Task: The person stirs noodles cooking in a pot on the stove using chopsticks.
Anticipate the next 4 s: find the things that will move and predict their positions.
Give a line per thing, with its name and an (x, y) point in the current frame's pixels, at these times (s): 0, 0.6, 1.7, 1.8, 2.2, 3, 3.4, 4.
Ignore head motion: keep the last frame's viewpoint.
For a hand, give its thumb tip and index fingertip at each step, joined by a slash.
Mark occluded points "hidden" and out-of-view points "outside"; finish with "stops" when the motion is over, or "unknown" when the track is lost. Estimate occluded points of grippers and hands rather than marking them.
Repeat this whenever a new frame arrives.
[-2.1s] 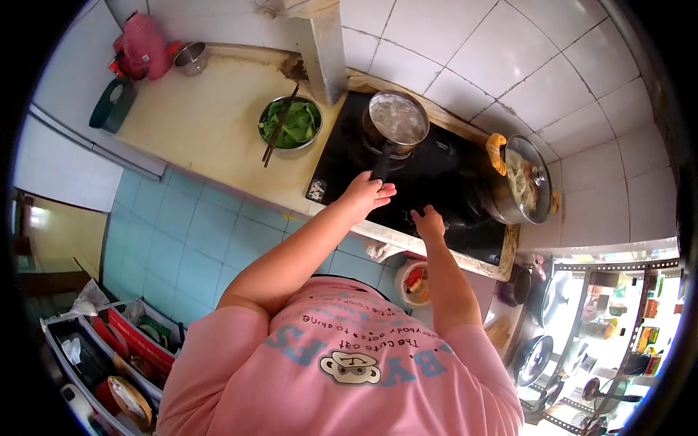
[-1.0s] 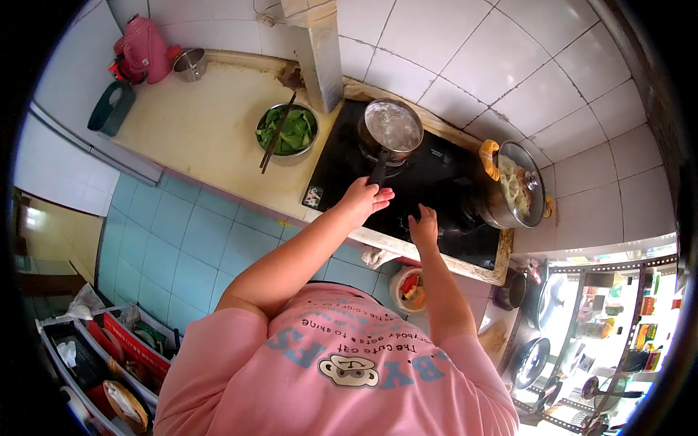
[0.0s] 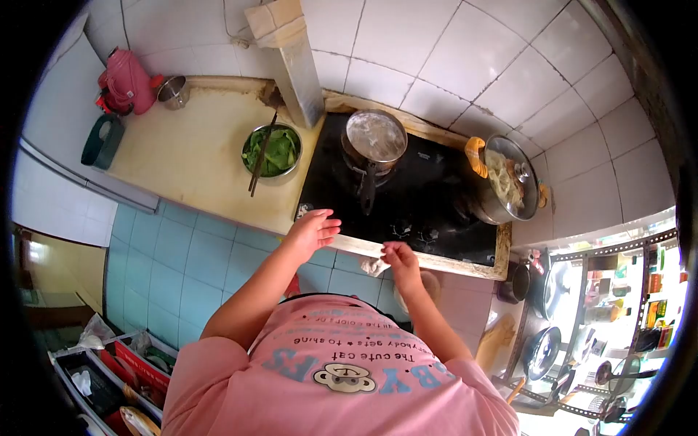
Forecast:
left hand: (325, 213)/(332, 212) (268, 203)/(277, 202) (235, 193)/(236, 187) (235, 191)/(235, 186) (235, 195)/(235, 189) (240, 192)/(243, 191) (243, 189)/(245, 190) (256, 178)/(260, 185)
right hand: (388, 248)/(384, 244) (317, 242)/(315, 239) unknown

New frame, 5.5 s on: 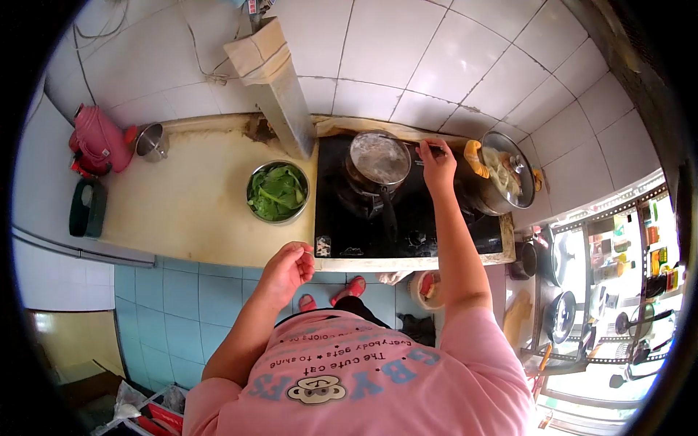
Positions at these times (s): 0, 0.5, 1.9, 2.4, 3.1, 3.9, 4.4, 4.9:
pair of dark wooden chopsticks: (420, 147) (407, 155) (394, 165) (413, 156) (419, 157) (431, 170) (421, 179) (394, 159)
right hand: (423, 143)/(423, 142) (418, 146)/(418, 148) (403, 161)/(404, 159) (422, 159)/(423, 155) (431, 158)/(429, 155) (439, 181)/(440, 174) (430, 189)/(431, 184) (403, 166)/(403, 161)

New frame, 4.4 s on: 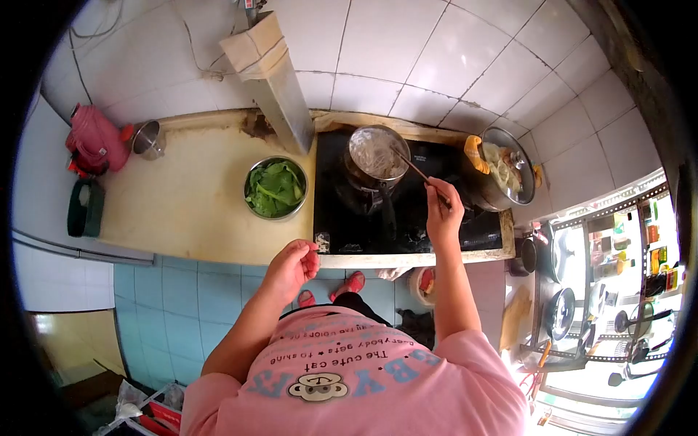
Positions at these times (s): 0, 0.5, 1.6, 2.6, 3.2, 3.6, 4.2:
pair of dark wooden chopsticks: (421, 175) (393, 155) (420, 155) (430, 169) (396, 155) (406, 148) (407, 158)
right hand: (430, 186)/(431, 181) (403, 162)/(403, 157) (428, 143)/(431, 147) (459, 174)/(457, 175) (420, 154)/(418, 156) (431, 150)/(427, 151) (429, 159)/(426, 161)

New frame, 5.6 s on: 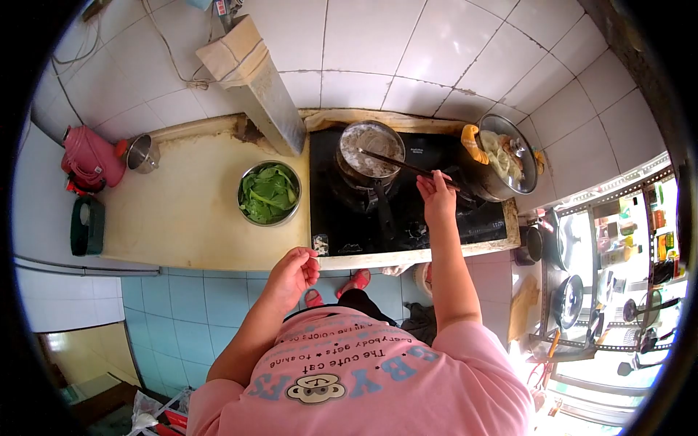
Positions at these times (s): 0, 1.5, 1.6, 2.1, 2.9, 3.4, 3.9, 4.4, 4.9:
pair of dark wooden chopsticks: (409, 168) (537, 276) (538, 288) (516, 298) (516, 293) (525, 299) (512, 305) stops
left hand: (305, 254)/(313, 254) (484, 246)/(484, 247) (499, 258)/(500, 260) (512, 281)/(513, 283) (509, 286)/(510, 287) (511, 297)/(510, 300) (506, 300)/(507, 305) (503, 300)/(506, 304) (498, 295)/(498, 300)
right hand: (439, 171)/(433, 171) (547, 285)/(544, 284) (551, 301)/(548, 300) (522, 299)/(520, 299) (520, 295)/(521, 294) (525, 305)/(527, 302) (515, 315)/(520, 307) (513, 320)/(519, 308) (521, 315)/(525, 309)

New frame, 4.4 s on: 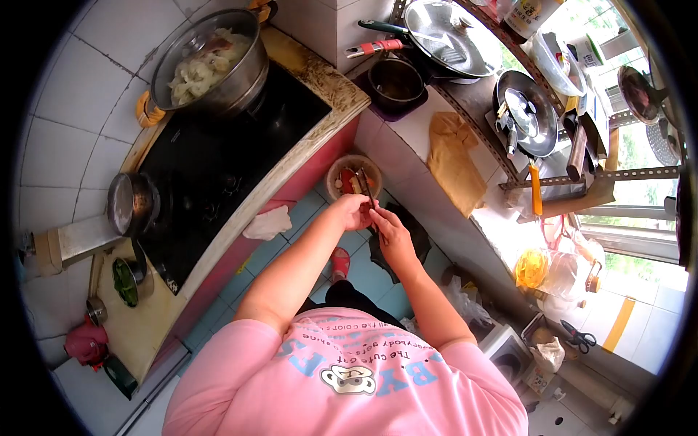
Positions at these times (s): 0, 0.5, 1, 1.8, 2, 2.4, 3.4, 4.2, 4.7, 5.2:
pair of dark wooden chopsticks: (370, 197) (369, 196) (361, 198) (222, 227) (155, 264) (99, 298) (95, 202) (99, 227) (98, 210) (95, 227)
left hand: (369, 197)/(377, 201) (357, 196)/(367, 199) (351, 199)/(362, 201) (218, 238)/(234, 230) (156, 266)/(165, 259) (102, 293)/(103, 288) (102, 303)/(106, 294) (107, 302)/(111, 294) stops
right hand: (381, 229)/(373, 210) (388, 216)/(386, 205) (381, 215)/(373, 202) (274, 266)/(238, 262) (201, 292)/(165, 295) (123, 315)/(103, 321) (91, 199)/(94, 196) (94, 222)/(98, 219) (92, 204)/(97, 201) (91, 222)/(92, 218)

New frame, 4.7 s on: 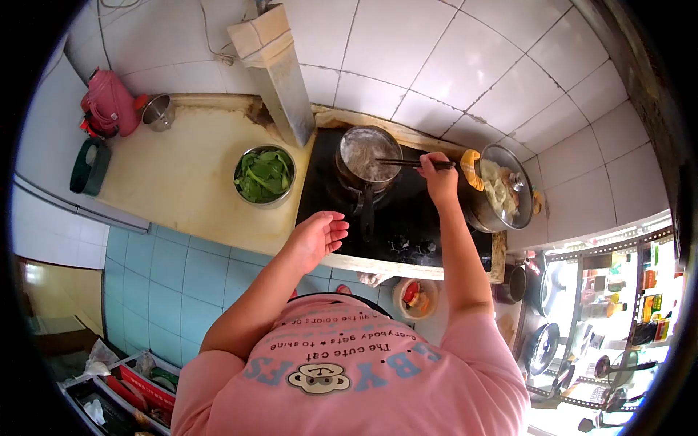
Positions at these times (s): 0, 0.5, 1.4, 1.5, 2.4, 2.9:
pair of dark wooden chopsticks: (414, 163) (405, 168) (403, 190) (410, 184) (348, 186) (293, 203)
left hand: (329, 216)/(340, 216) (337, 219)/(347, 220) (341, 219)/(351, 220) (341, 218)/(350, 219) (332, 210)/(354, 218) (302, 206)/(316, 206)
right hand: (423, 157)/(423, 160) (412, 163)/(415, 163) (407, 199)/(409, 192) (414, 197)/(416, 191) (359, 216)/(356, 206) (304, 242)/(293, 226)

